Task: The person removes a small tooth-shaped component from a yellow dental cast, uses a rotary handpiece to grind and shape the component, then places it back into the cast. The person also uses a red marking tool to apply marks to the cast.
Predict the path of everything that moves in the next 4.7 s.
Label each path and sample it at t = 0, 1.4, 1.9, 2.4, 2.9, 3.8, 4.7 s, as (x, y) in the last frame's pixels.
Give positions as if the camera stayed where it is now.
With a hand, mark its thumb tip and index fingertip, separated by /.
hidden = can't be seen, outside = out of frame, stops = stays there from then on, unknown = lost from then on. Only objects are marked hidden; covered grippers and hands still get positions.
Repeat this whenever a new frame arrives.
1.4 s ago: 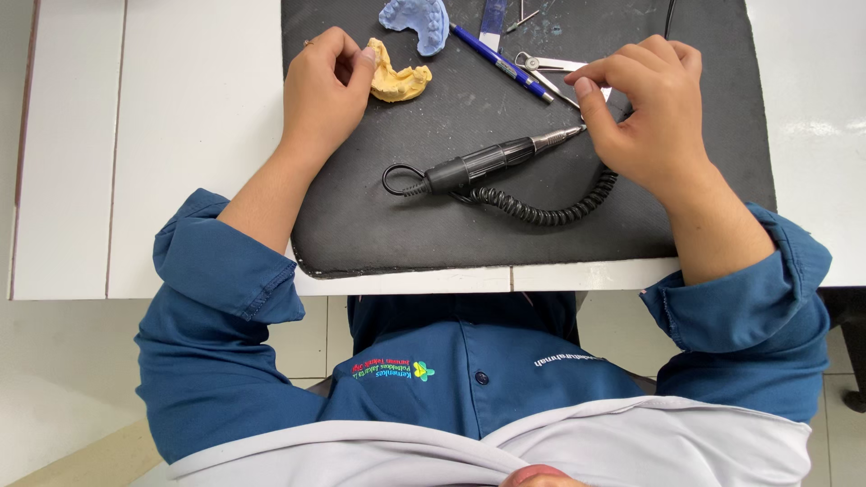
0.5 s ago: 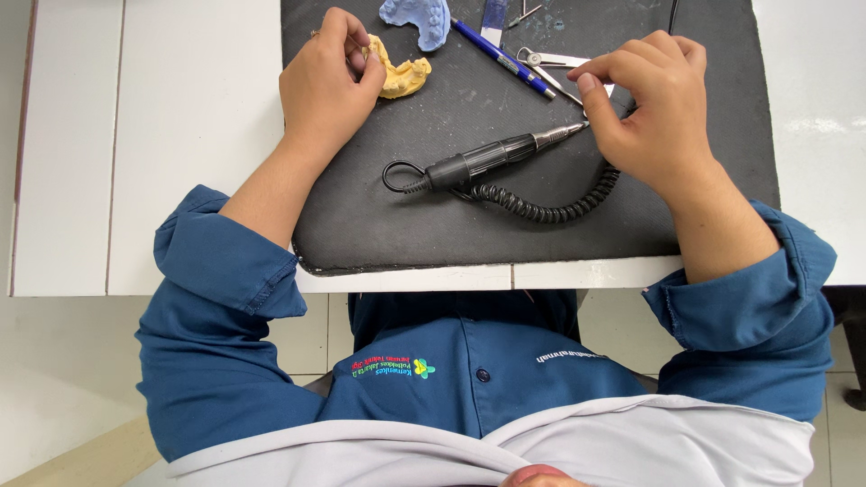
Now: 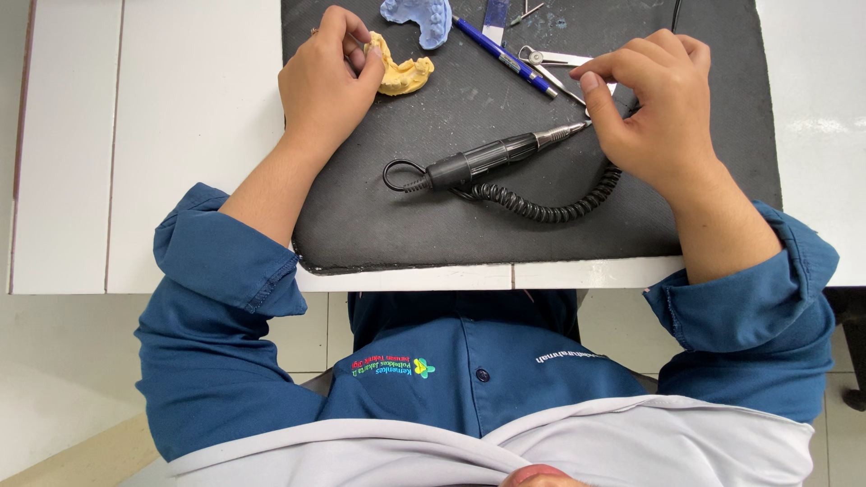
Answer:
yellow dental cast: (399, 74) (408, 81) (438, 92) (499, 131) (483, 149) (465, 136) (467, 165)
small tooth-shaped dental bridge: hidden hidden hidden hidden (471, 156) hidden (465, 178)
left hand: (375, 50)/(361, 41) (404, 88)/(373, 79) (434, 83)/(418, 73) (489, 145)/(490, 110) (471, 167)/(484, 134) (470, 167)/(471, 154) (479, 189)/(491, 124)
right hand: (603, 84)/(587, 88) (615, 73)/(617, 78) (587, 92)/(590, 80) (495, 174)/(498, 82) (485, 173)/(489, 132) (483, 156)/(482, 126) (473, 173)/(476, 141)

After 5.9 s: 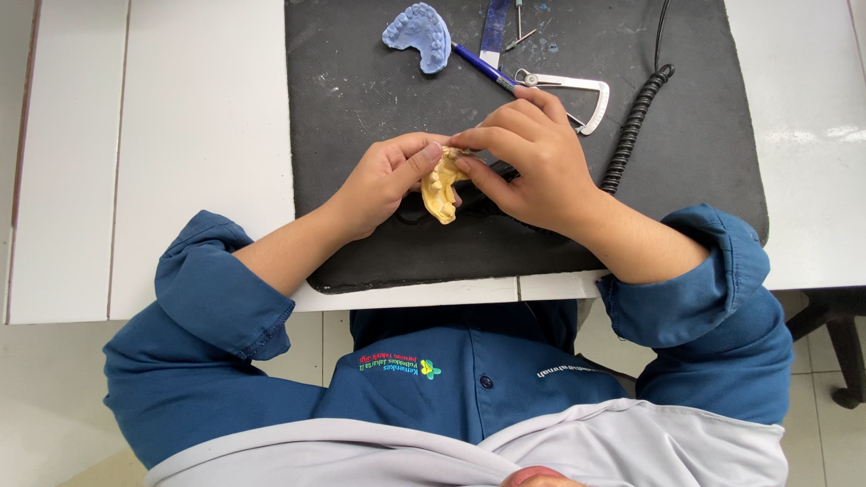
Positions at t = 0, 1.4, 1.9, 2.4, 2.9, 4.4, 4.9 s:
yellow dental cast: (441, 184) (444, 178) (443, 182) (440, 142) (454, 190) (455, 154) (444, 158)
small tooth-shaped dental bridge: hidden (454, 157) (456, 159) (451, 138) hidden (462, 158) (453, 155)
left hand: (433, 148)/(463, 147) (435, 139)/(448, 160) (435, 147)/(455, 158) (439, 155)/(455, 110) (462, 223)/(469, 180) (449, 185)/(458, 119) (455, 194)/(457, 120)
right hand: (461, 161)/(459, 144) (467, 151)/(461, 141) (470, 151)/(476, 147) (466, 161)/(470, 119) (455, 205)/(479, 188) (467, 159)/(467, 128) (457, 172)/(461, 150)

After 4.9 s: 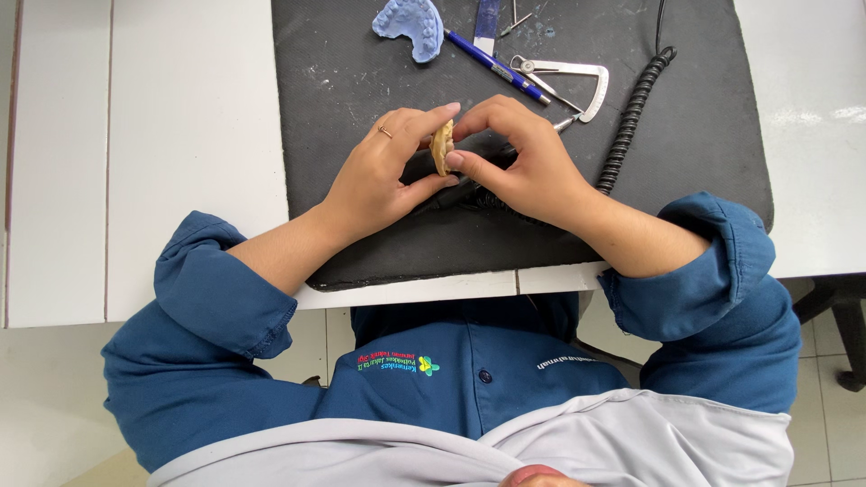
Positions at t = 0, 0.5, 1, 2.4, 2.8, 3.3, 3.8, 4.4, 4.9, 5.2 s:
yellow dental cast: (442, 147) (445, 142) (440, 143) (443, 144) (443, 145) (439, 143) (413, 106) (404, 111) stops
small tooth-shaped dental bridge: (451, 145) (450, 146) (449, 148) (452, 150) (452, 148) (452, 146) (466, 125) (467, 127) (450, 167) (434, 158)
left hand: (454, 184)/(454, 108) (453, 180)/(457, 121) (455, 176)/(447, 109) (456, 182)/(446, 117) (457, 184)/(445, 112) (454, 177)/(442, 109) (429, 135)/(397, 76) (437, 159)/(398, 80) (462, 180)/(441, 165) (442, 168)/(420, 160)
right hand: (455, 162)/(459, 139) (457, 161)/(458, 142) (457, 171)/(456, 149) (459, 166)/(458, 154) (458, 164)/(459, 150) (463, 159)/(464, 144) (475, 134)/(459, 125) (478, 133)/(462, 119) (467, 167)/(454, 151) (479, 150)/(462, 128)

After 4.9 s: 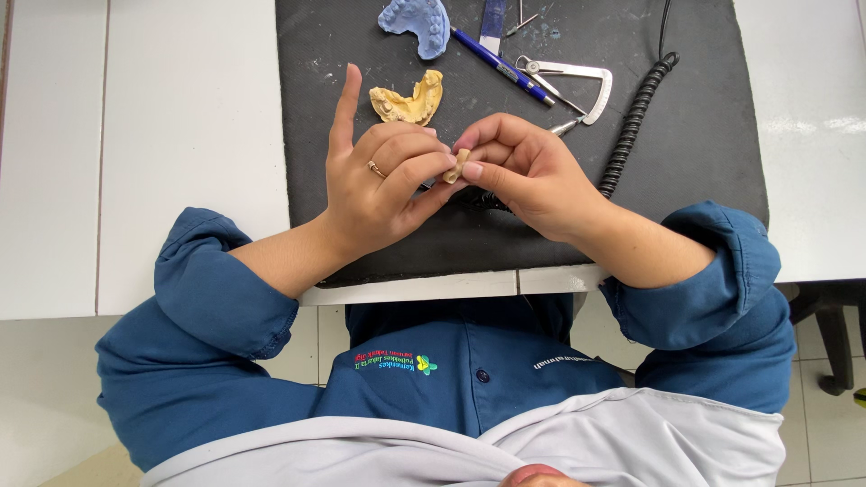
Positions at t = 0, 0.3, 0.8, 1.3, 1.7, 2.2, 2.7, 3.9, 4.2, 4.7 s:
small tooth-shaped dental bridge: (456, 166) (440, 157) (425, 163) (431, 181) (426, 167) (429, 156) (440, 167) (449, 173) stops
black rotary handpiece with coiled cord: (508, 165) (508, 165) (486, 167) (546, 154) (598, 175) (654, 186) (600, 180) (586, 170) stops
left hand: (468, 180)/(447, 164) (447, 167)/(426, 159) (433, 172)/(414, 155) (439, 191)/(424, 171) (434, 181)/(426, 152) (434, 176)/(431, 142) (441, 186)/(440, 148) (444, 191)/(446, 172) stops
right hand: (474, 167)/(460, 149) (486, 150)/(470, 127) (517, 166)/(485, 145) (509, 148)/(542, 141) (573, 203)/(580, 114) (580, 176)/(601, 152) (538, 187)/(527, 146) (534, 186)/(522, 172) stops

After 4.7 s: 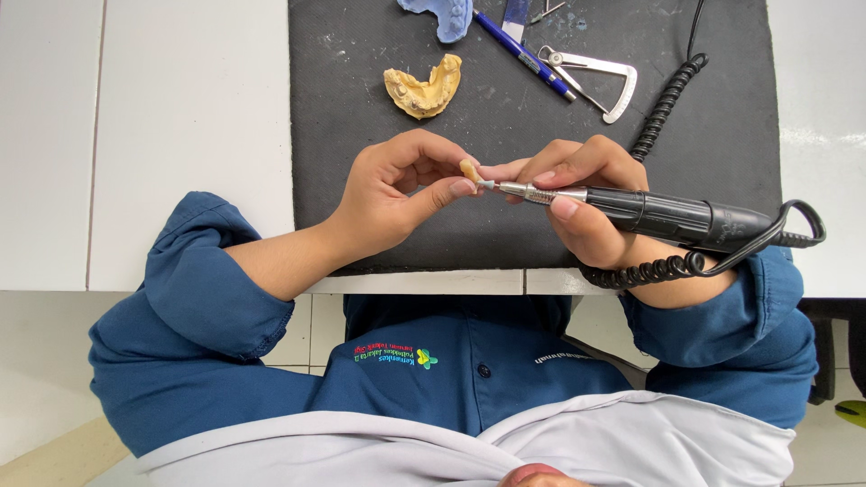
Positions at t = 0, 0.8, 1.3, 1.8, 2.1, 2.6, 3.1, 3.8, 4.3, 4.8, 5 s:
small tooth-shaped dental bridge: (470, 172) (470, 172) (470, 173) (471, 174) (471, 174) (469, 174) (469, 172) (469, 170) (470, 164) (466, 176) (470, 193)
black rotary handpiece with coiled cord: (645, 214) (643, 217) (641, 220) (642, 220) (644, 221) (642, 224) (639, 224) (649, 220) (637, 253) (623, 267) (622, 279)
right hand: (557, 197)/(550, 183) (558, 201)/(550, 185) (555, 204)/(548, 187) (555, 202)/(551, 186) (558, 204)/(552, 187) (554, 205)/(550, 188) (552, 204)/(551, 187) (569, 200)/(565, 180) (567, 228)/(567, 193) (546, 239)/(549, 208) (545, 251)/(549, 224)

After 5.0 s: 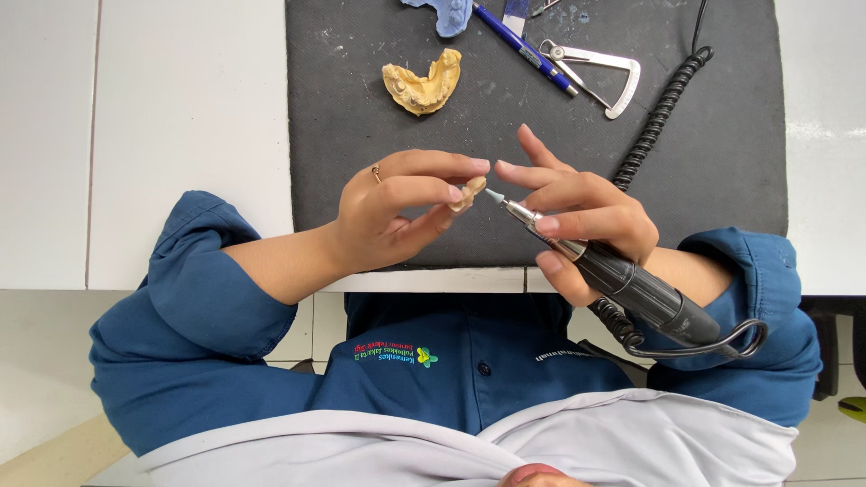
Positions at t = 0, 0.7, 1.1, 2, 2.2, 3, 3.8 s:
left hand: (465, 209)/(452, 193) (471, 216)/(456, 204) (472, 215)/(457, 205) (474, 218)/(471, 207) stops
right hand: (544, 251)/(549, 224) (531, 254)/(534, 231) (530, 252)/(536, 231) (534, 265)/(537, 252) stops

